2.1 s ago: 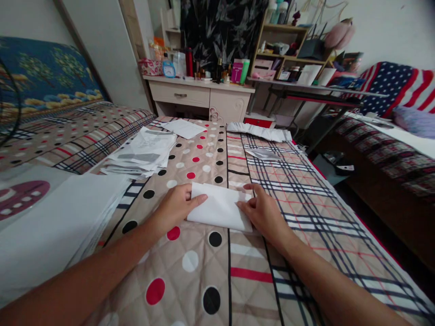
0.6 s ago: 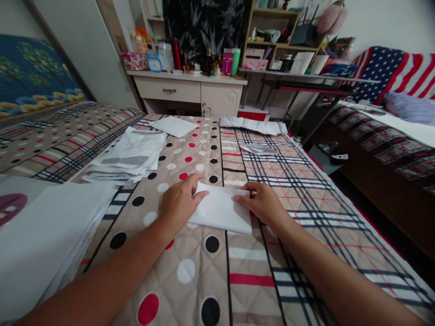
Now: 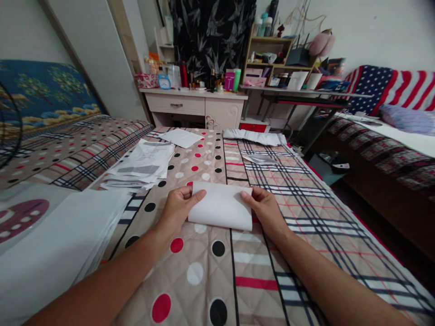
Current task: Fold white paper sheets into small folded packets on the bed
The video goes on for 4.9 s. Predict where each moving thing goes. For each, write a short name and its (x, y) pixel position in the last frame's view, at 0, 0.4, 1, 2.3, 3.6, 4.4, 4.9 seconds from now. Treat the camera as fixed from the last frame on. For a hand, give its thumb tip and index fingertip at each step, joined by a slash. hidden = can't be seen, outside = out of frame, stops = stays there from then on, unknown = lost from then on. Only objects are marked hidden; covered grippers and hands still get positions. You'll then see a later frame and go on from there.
left hand: (207, 191)/(204, 193) (207, 192)/(204, 192) (209, 194)/(204, 191) (206, 190)/(203, 193) (206, 191)/(203, 196) (205, 191)/(202, 197) (207, 196)/(199, 202)
right hand: (240, 193)/(242, 199) (239, 193)/(245, 203) (237, 196)/(242, 203) (241, 192)/(247, 203) (243, 191)/(247, 203) (241, 193)/(246, 201) (239, 195)/(248, 206)

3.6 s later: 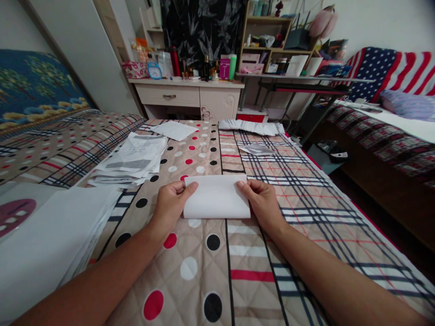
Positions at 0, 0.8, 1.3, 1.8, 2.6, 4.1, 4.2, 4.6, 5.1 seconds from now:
folded white paper sheet: (217, 197) (215, 198) (215, 202) (214, 200) (215, 202) (217, 205) (218, 206) (212, 200) (214, 205)
right hand: (238, 183)/(243, 195) (236, 185)/(241, 194) (234, 187)/(244, 198) (234, 188)/(246, 199) (233, 190)/(242, 199) (181, 198)/(199, 174) (192, 203)/(206, 179) (228, 205)/(230, 183) (228, 205)/(230, 184)

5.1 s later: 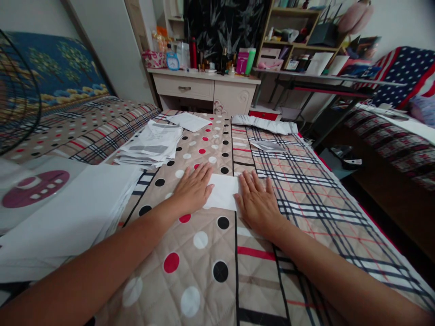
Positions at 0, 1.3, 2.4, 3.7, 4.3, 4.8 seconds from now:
left hand: (212, 184)/(212, 168) (209, 176)/(204, 161) (218, 186)/(224, 179) (213, 184)/(217, 181) (210, 180)/(208, 184) (209, 182)/(208, 181)
right hand: (237, 193)/(239, 175) (241, 200)/(242, 180) (227, 214)/(228, 216) (246, 190)/(245, 191) (245, 184)/(250, 192) (245, 187)/(250, 193)

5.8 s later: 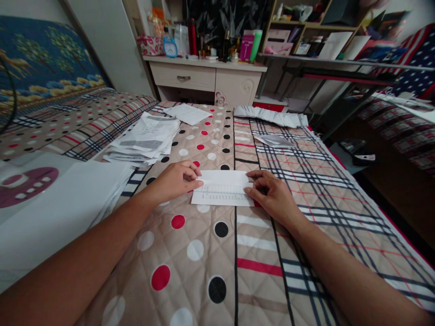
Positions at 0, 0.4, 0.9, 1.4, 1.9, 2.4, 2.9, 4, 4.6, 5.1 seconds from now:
left hand: (202, 183)/(198, 188) (203, 183)/(198, 188) (203, 183)/(197, 188) (203, 184)/(197, 188) (203, 185)/(197, 188) (203, 186)/(197, 188) (198, 182)/(197, 188) (204, 190)/(223, 193) (202, 203)/(209, 198) (200, 195)/(207, 199)
right hand: (247, 189)/(254, 195) (248, 188)/(254, 195) (247, 187)/(252, 195) (247, 188)/(252, 196) (247, 189)/(252, 195) (246, 190)/(252, 195) (246, 190)/(251, 195) (245, 190)/(237, 186) (223, 215)/(228, 192) (248, 196)/(239, 191)

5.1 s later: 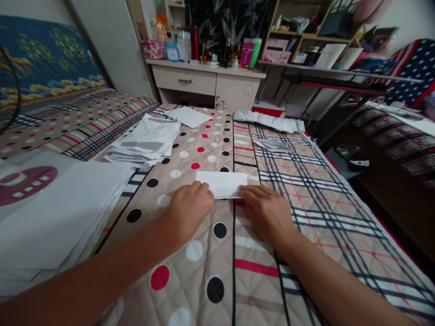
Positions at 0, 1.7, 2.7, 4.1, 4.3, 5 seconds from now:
folded white paper sheet: (222, 185) (201, 199) (230, 194) stops
right hand: (246, 199)/(237, 194) (234, 212)/(232, 212) (249, 209)/(239, 209) (249, 202)/(254, 202) stops

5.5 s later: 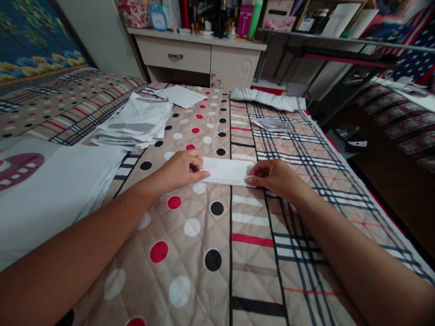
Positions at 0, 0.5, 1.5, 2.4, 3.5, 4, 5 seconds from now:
left hand: (208, 175)/(197, 178) (208, 175)/(197, 177) (224, 188)/(223, 187) (213, 194)/(210, 196) (214, 185)/(198, 191) (199, 150)/(197, 161) (215, 162)/(215, 158)
right hand: (245, 181)/(251, 181) (246, 181)/(250, 180) (241, 187)/(233, 185) (246, 200)/(246, 205) (249, 194)/(248, 189) (242, 186)/(241, 176) (242, 168)/(243, 173)

